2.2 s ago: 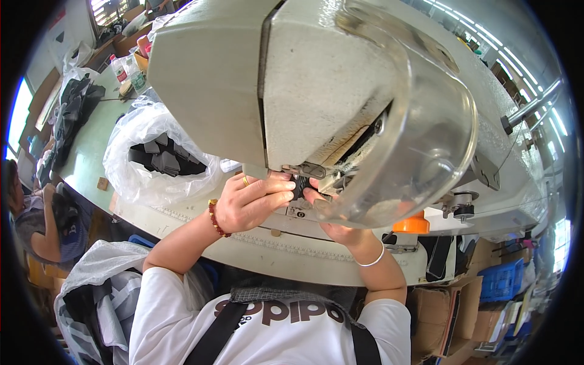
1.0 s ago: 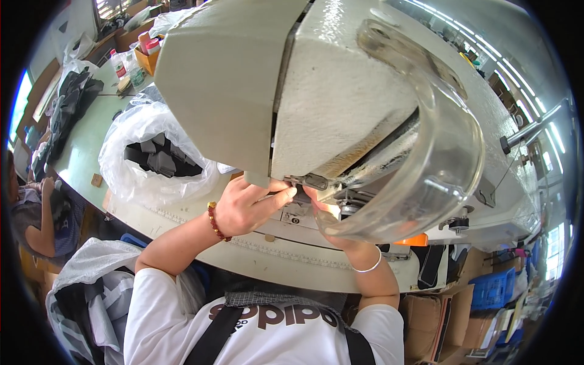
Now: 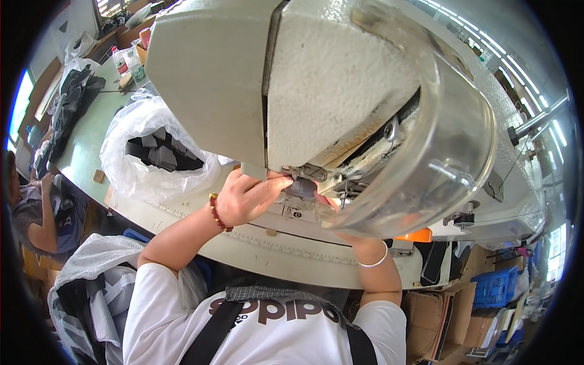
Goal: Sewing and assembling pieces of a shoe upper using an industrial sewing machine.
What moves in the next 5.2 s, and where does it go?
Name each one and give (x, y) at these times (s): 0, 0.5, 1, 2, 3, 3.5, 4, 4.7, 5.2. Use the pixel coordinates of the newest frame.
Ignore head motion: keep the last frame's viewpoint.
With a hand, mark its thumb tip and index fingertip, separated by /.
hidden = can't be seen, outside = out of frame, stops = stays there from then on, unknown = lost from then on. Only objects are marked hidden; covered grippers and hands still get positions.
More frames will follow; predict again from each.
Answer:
black and gray shoe upper: (302, 189) (300, 189) (301, 186) (350, 231) (347, 300) (344, 297) (373, 281) (426, 355) (399, 340)
left hand: (272, 189)/(286, 183) (272, 185)/(288, 181) (270, 184)/(286, 180) (305, 250)/(317, 229) (379, 281)/(380, 277) (376, 282)/(374, 281) (355, 277)/(352, 270) (366, 280)/(360, 276) (331, 278)/(327, 273)
right hand: (351, 199)/(334, 196) (333, 200)/(320, 183) (316, 208)/(319, 198) (354, 269)/(353, 257) (411, 256)/(407, 244) (406, 256)/(402, 241) (386, 295)/(387, 275) (450, 362)/(447, 360) (422, 347)/(422, 346)

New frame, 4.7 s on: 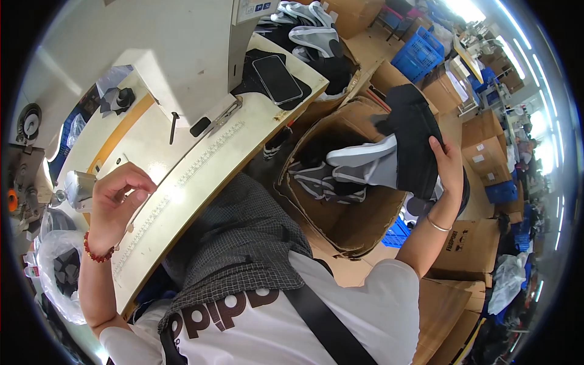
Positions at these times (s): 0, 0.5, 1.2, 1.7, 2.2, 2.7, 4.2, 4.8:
black and gray shoe upper: (394, 153) (365, 165) (352, 176) (368, 156) hidden hidden hidden (322, 181)
black and gray shoe upper: hidden hidden hidden hidden outside outside (142, 323) (174, 186)
left hand: (150, 189)/(150, 190) (146, 216)/(145, 215) (135, 232)/(134, 224) (124, 244)/(120, 234) (106, 343)/(97, 337) outside (106, 281)/(98, 270) (128, 220)/(112, 196)
right hand: (430, 136)/(426, 137) (394, 147)/(392, 147) (373, 170)/(373, 170) (394, 130)/(394, 124) (276, 169)/(267, 168) (193, 263)/(177, 268) (155, 271)/(126, 251) (237, 174)/(219, 152)

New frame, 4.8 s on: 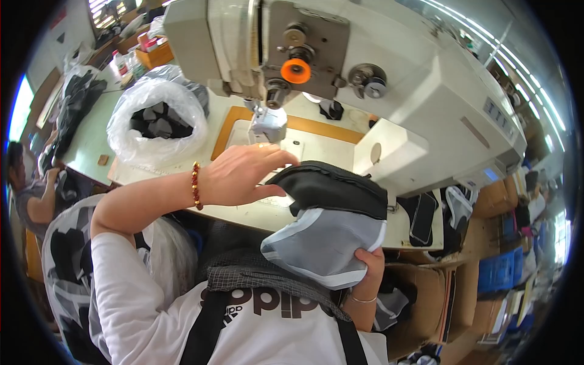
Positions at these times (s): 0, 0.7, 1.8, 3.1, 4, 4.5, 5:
black and gray shoe upper: (330, 219) (293, 218) (307, 201) (273, 191) (274, 181) (269, 172) (269, 173)
left hand: (279, 193)/(290, 168) (309, 183)/(312, 181) (305, 180)/(292, 169) (275, 150)/(270, 169) (260, 153)/(259, 159) (172, 115)/(179, 101) (196, 122)/(190, 114)
right hand: (355, 251)/(358, 226) (336, 241)/(315, 229) (317, 167)/(309, 166) (270, 129)/(268, 127) (295, 133)/(280, 120) stops

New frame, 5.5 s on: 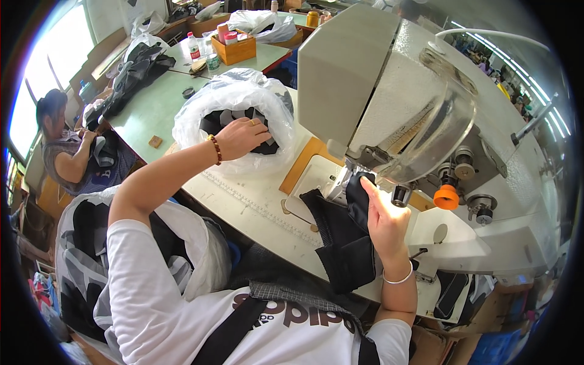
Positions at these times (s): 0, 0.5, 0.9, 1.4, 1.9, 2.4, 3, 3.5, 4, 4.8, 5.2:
black and gray shoe upper: (345, 233) (346, 233) (350, 236) (354, 242) (348, 243) (350, 245) (349, 248) (348, 256) (349, 257) (349, 251) (350, 250)
black fabric strip with flared end: hidden (256, 136) (294, 209) (328, 220) (325, 220) (326, 223) (323, 223) (321, 228) stops
left hand: (260, 141)/(266, 137) (256, 132)/(261, 128) (315, 165)/(320, 160) (345, 181)/(342, 178) (340, 198)/(351, 196) (335, 197)/(342, 195) (332, 198)/(339, 194) (335, 199)/(342, 197) stops
right hand: (374, 194)/(366, 179) (372, 193)/(364, 178) (371, 194)/(363, 176) (368, 197)/(361, 181) (370, 203)/(361, 188) (363, 211)/(359, 203) (374, 211)/(360, 195) (359, 216)/(367, 196) (364, 222)/(376, 202) (373, 221)/(367, 205) (388, 217)/(368, 210)

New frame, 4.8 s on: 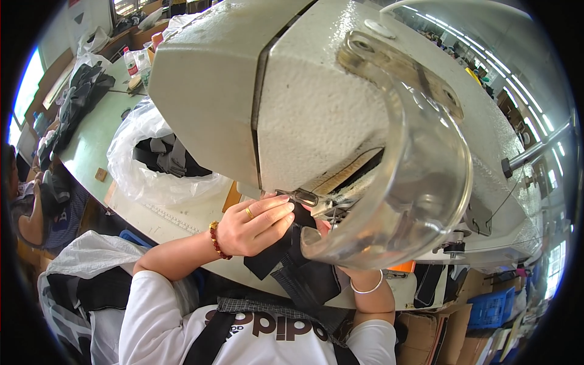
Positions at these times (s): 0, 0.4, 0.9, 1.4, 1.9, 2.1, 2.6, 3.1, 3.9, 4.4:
black and gray shoe upper: (307, 269) (308, 269) (304, 262) (305, 262) (312, 259) (310, 258) (309, 257) (311, 260) (309, 274) (297, 272)
black fabric strip with flared end: (274, 251) (272, 251) (268, 251) (271, 249) (278, 245) (273, 242) (272, 246) (235, 223) (270, 258) (226, 208)
left hand: (281, 220)/(289, 217) (281, 221)/(289, 217) (284, 220)/(289, 215) (283, 226)/(287, 217) (285, 220)/(290, 211) (281, 215)/(290, 208) (272, 214)/(292, 204) (269, 201)/(285, 195) (260, 255)/(276, 250) (254, 243)/(265, 241)
right hand: (330, 231)/(321, 212) (345, 223)/(322, 218) (320, 222)/(312, 204) (324, 216)/(314, 204) (333, 221)/(332, 211) (329, 221)/(330, 205) (328, 217)/(330, 196) (327, 234)/(324, 222) (322, 238)/(309, 235) (320, 244)/(298, 232)

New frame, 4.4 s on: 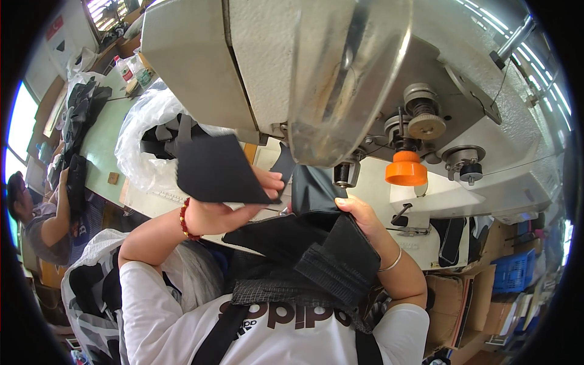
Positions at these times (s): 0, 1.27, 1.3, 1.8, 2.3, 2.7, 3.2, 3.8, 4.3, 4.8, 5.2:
black and gray shoe upper: (315, 234) (327, 234) (327, 233) (330, 231) (335, 233) (341, 232) (333, 221) (336, 231) (332, 231) (315, 213) (296, 200)
black fabric strip with flared end: (234, 172) (281, 248) (281, 247) (280, 236) (281, 225) (279, 218) (269, 198) (282, 211) (288, 206) (276, 185) (255, 155)
left hand: (266, 204)/(276, 199) (275, 228)/(284, 217) (275, 227)/(284, 216) (277, 210)/(286, 200) (275, 198)/(289, 186) (276, 191)/(292, 178) (275, 172)/(292, 164) (270, 199)/(297, 182) (270, 195)/(300, 178) (276, 192)/(289, 171) (273, 168)/(286, 168)
right hand: (334, 201)/(312, 193) (337, 213)/(320, 208) (340, 215)/(323, 209) (333, 205)/(322, 199) (327, 217)/(320, 210) (316, 225)/(314, 217) (349, 206)/(346, 191) (329, 211)/(335, 202) (340, 204)/(347, 188) (337, 189)/(340, 177) (332, 229)/(340, 192)

